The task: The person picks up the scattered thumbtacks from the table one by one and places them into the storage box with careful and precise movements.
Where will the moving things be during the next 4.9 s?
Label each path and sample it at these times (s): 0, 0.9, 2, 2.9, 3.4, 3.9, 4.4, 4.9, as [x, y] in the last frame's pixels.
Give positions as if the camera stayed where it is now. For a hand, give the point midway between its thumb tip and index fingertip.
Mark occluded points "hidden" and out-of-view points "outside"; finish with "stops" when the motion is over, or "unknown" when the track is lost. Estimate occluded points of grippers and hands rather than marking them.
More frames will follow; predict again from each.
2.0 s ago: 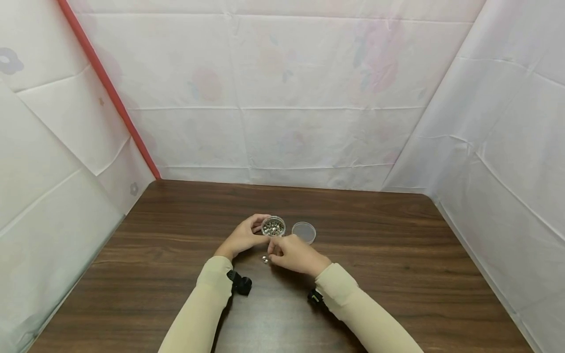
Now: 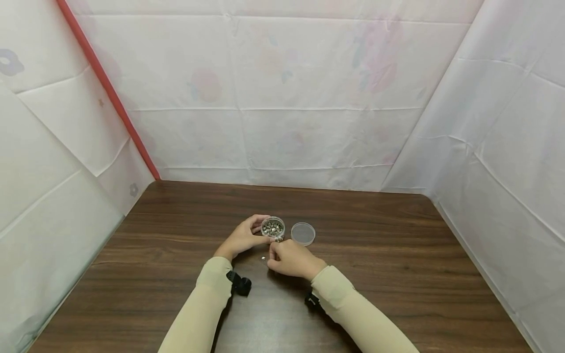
right hand: [264, 263] [268, 251] [267, 228] [265, 239] [259, 257] [255, 260] stops

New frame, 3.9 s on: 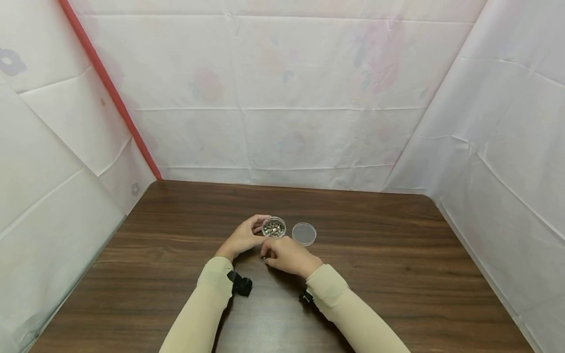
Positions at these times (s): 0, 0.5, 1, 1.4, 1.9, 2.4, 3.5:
right hand: [255, 260] [257, 263] [259, 262] [265, 254] [271, 236] [271, 233] [269, 230]

